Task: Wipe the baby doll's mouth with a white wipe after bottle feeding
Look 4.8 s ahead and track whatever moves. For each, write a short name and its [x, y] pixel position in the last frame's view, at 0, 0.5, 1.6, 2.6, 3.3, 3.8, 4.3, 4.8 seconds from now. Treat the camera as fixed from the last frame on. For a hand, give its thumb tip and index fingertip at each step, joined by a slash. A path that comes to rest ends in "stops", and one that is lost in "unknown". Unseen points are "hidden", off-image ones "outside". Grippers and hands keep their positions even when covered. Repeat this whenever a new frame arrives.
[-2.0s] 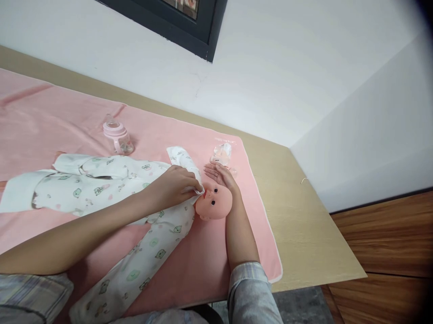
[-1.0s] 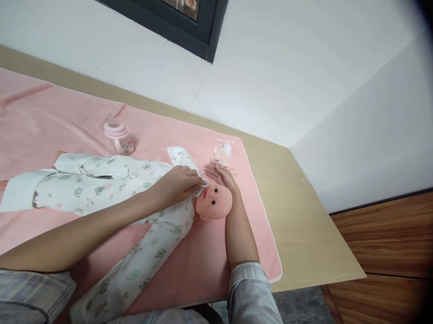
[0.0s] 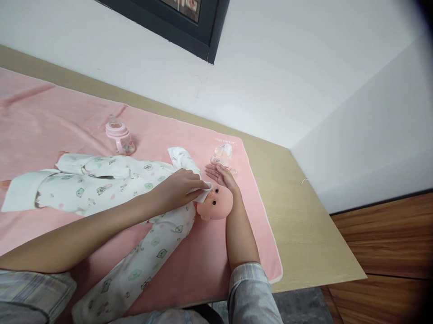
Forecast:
white wipe: [204, 192] [202, 190] [203, 188] [203, 191] [203, 180] [186, 161] [191, 167] [190, 168]
left hand: [202, 188]/[208, 191] [197, 188]/[202, 192] [196, 188]/[201, 192] [200, 186]/[206, 190] [198, 181]/[202, 183] [186, 162]/[188, 156] [175, 162]/[188, 163] [179, 161]/[190, 151]
right hand: [216, 165]/[212, 163] [216, 166]/[212, 164] [216, 166]/[213, 164] [216, 166]/[212, 164] [216, 166]/[212, 164] [220, 159]/[214, 154] [195, 169]/[190, 168] [193, 167]/[192, 174]

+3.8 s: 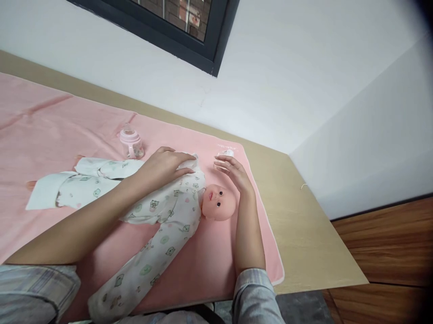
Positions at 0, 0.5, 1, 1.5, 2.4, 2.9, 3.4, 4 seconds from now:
white wipe: [192, 165] [197, 171] [197, 171] [196, 173] [224, 159] stops
pink baby bottle with handles: [132, 143] [132, 143] [132, 143] [132, 143] [132, 143] [132, 143] [133, 143] [147, 132]
left hand: [193, 166]/[194, 160] [183, 165]/[195, 167] [188, 164]/[197, 155] [185, 160]/[194, 149] [154, 131]/[154, 120] [118, 130]/[113, 109] [135, 148]/[134, 133] [155, 138]/[148, 119]
right hand: [224, 163]/[218, 159] [203, 171]/[197, 171] [202, 170]/[200, 176] [209, 172]/[200, 171] [221, 168]/[229, 158] [240, 168]/[237, 163] [232, 177]/[239, 168] [231, 176]/[243, 169]

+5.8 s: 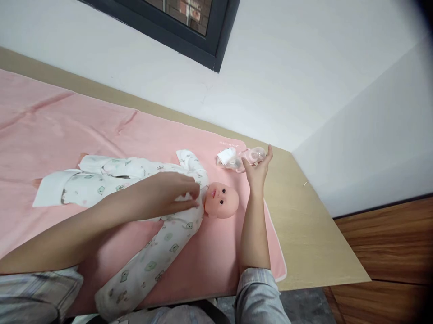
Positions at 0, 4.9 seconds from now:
right hand: [244, 159]/[270, 144] [249, 159]/[261, 152]

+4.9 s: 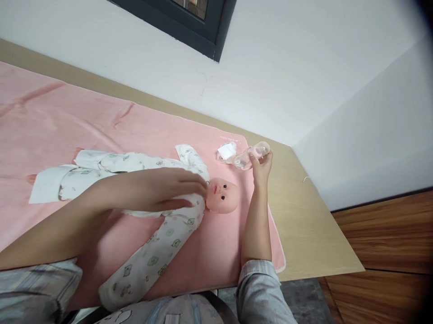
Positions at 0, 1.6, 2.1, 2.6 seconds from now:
pink baby bottle with handles: [251, 157] [146, 127] [141, 138] [139, 136]
clear bottle cap: [262, 148] [242, 167] [239, 170] [240, 170]
right hand: [251, 154]/[262, 147] [237, 168]/[246, 162] [234, 172]/[246, 162] [243, 165]/[247, 161]

